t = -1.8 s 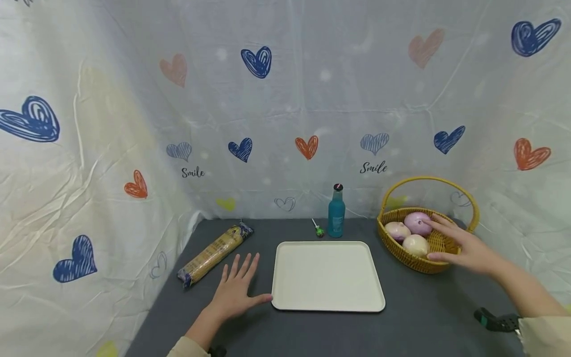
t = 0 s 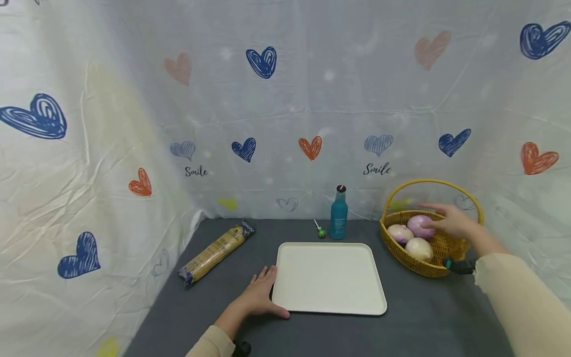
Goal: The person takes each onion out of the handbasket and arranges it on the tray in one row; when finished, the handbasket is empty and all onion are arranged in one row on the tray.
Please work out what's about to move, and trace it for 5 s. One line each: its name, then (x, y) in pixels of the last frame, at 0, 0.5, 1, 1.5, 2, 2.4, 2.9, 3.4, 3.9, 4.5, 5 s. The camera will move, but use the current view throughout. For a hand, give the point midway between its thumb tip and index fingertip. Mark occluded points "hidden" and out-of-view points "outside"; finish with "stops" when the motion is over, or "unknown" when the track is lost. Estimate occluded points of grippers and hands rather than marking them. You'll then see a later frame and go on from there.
purple onion: (421, 227) (421, 227) (421, 226) (419, 227) (420, 223) (415, 217) (407, 217) (398, 220) (379, 226) (354, 237) (335, 241)
right hand: (417, 215) (416, 221) (415, 222) (412, 227) (412, 221) (408, 214) (403, 217) (395, 220) (376, 227) (350, 238) (330, 244)

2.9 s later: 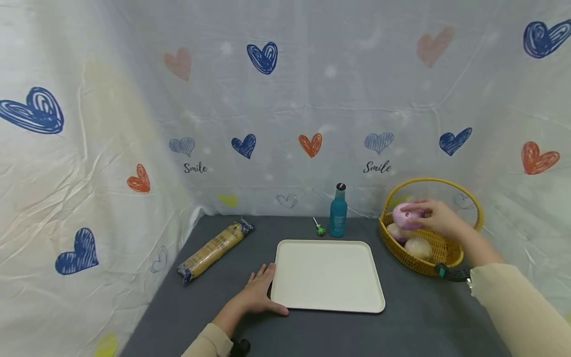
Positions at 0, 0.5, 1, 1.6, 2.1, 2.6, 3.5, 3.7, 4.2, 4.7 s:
purple onion: (408, 216) (398, 219) (379, 225) (353, 235) (334, 239) (321, 243) (297, 258) stops
right hand: (403, 215) (395, 219) (376, 226) (350, 237) (329, 243) (316, 245) (289, 257) (287, 259) (288, 257) (291, 254)

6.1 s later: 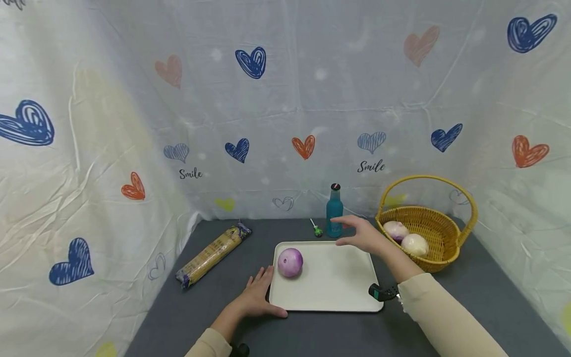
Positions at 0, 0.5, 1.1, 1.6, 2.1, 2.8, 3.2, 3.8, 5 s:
cream-white onion: (415, 246) (415, 246) (415, 246) (415, 246) (415, 246) (413, 246) (414, 245) (411, 233) (374, 234)
right hand: (331, 233) (362, 223) (398, 216) (411, 222) (416, 233) (410, 241) (409, 240) (406, 225) (369, 227)

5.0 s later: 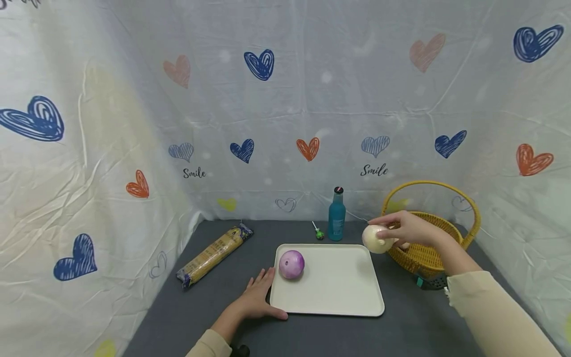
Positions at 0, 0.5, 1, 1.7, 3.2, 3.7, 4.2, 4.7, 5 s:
cream-white onion: (377, 238) (356, 245) (340, 254) (326, 265) stops
right hand: (372, 231) (350, 237) (334, 246) (319, 257) (327, 248) (347, 238) (370, 229) (395, 225) (395, 228)

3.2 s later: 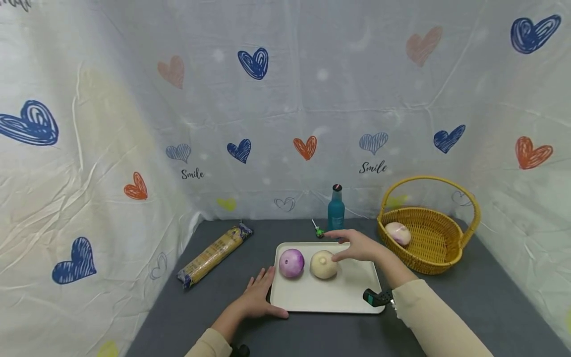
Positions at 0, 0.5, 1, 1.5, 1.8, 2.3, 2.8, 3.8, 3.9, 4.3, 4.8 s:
pale pink onion: (398, 234) (398, 234) (398, 234) (398, 234) (398, 234) (397, 234) (397, 233) (407, 222) (407, 221) (401, 220) (384, 224)
right hand: (326, 247) (346, 236) (368, 227) (394, 222) (395, 225) (394, 229) (392, 230) (404, 220) (403, 219) (399, 217) (383, 224)

